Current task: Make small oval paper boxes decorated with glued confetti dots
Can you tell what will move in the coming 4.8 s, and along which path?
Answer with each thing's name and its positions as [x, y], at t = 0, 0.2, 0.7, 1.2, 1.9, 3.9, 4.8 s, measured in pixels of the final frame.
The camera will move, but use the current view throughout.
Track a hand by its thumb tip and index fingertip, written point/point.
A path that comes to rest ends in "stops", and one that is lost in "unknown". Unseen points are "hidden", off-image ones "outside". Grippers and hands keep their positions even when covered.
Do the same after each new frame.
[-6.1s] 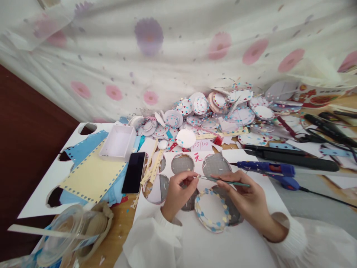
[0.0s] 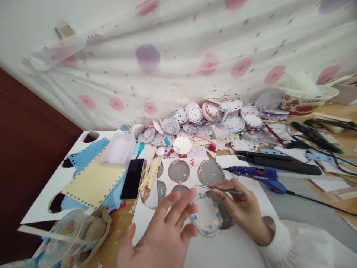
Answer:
teal tweezers: [222, 190] [222, 190] [208, 223] [178, 200] [177, 209] [184, 221] [212, 231]
blue hot glue gun: [258, 175] [258, 175] [258, 175] [258, 175] [256, 172] [255, 167] [251, 168]
left hand: [132, 213]/[175, 192] [132, 220]/[176, 196] [197, 210]/[214, 239] [170, 179]/[176, 193] [181, 181]/[181, 200] [192, 193]/[189, 214] [202, 188]/[216, 214]
right hand: [215, 189]/[216, 190] [215, 190]/[216, 190] [222, 236]/[209, 234] [276, 212]/[291, 218] [241, 178]/[255, 182] [249, 173]/[258, 174] [234, 231]/[227, 229]

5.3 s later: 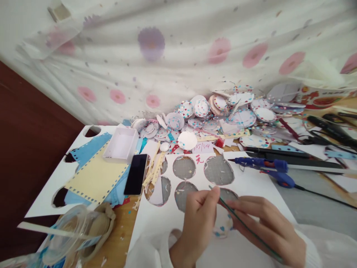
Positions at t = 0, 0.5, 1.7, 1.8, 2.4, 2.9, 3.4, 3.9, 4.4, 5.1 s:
teal tweezers: [245, 226] [240, 188] [235, 190] [235, 190] [237, 192] [238, 188] [236, 190] [235, 194] [234, 194] [258, 203]
oval paper box with blue and yellow dots: [222, 222] [215, 211] [214, 212] [214, 212] [214, 212] [215, 213] [215, 213] [215, 213] [213, 213] [213, 218]
left hand: [215, 184]/[215, 215] [230, 247]/[206, 186] [232, 244]/[212, 195] [232, 242]/[212, 195] [230, 239]/[211, 194] [231, 248]/[212, 193] [233, 250]/[214, 193] [233, 247]/[213, 193] [230, 246]/[212, 193] [229, 246]/[213, 197]
right hand: [238, 210]/[235, 205] [232, 188]/[233, 188] [227, 192]/[229, 191] [227, 192]/[230, 190] [230, 195]/[232, 192] [232, 188]/[233, 188] [231, 190]/[233, 191] [230, 194]/[233, 195] [229, 193]/[230, 195] [252, 204]/[252, 200]

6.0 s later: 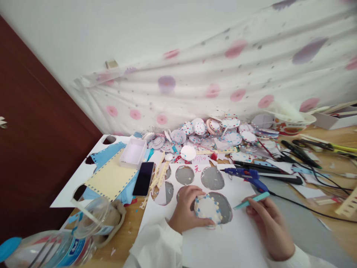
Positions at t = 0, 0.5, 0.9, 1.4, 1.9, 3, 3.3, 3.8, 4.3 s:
teal tweezers: [252, 200] [252, 202] [248, 194] [225, 183] [224, 186] [223, 187] [225, 186] [231, 194] [222, 207]
oval paper box with blue and yellow dots: [208, 211] [206, 206] [207, 205] stops
left hand: [218, 228]/[206, 195] [215, 225]/[202, 187] [200, 193]/[198, 183] [193, 184]/[190, 195] [197, 194]/[196, 200] [198, 198]/[200, 201] [199, 197]/[199, 201] [196, 193]/[195, 198] [196, 192]/[195, 198]
right hand: [250, 198]/[249, 199] [249, 200]/[248, 199] [243, 196]/[242, 192] [224, 184]/[225, 184] [223, 187]/[223, 186] [223, 187]/[224, 186] [223, 187]/[223, 185] [225, 196]/[224, 189] [221, 205]/[214, 201]

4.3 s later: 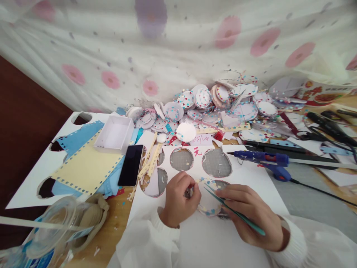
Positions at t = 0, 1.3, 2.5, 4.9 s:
teal tweezers: [234, 211] [234, 210] [246, 207] hidden
left hand: [194, 184]/[193, 193] [197, 187]/[195, 194] [195, 184]/[194, 192] [184, 174]/[189, 185]
right hand: [230, 204]/[224, 205] [234, 204]/[222, 205] [237, 199]/[233, 201] unknown

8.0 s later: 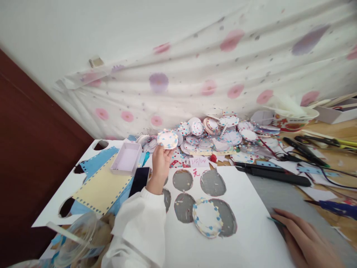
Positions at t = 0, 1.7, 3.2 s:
oval paper box with blue and yellow dots: [207, 218] [197, 217] [198, 192]
white oval paper lid with dots on one side: [167, 139] hidden [230, 157]
pink punched paper strip: hidden [209, 177] [210, 204]
left hand: [163, 142]/[167, 139] [205, 239]/[186, 197] [193, 191]/[192, 179]

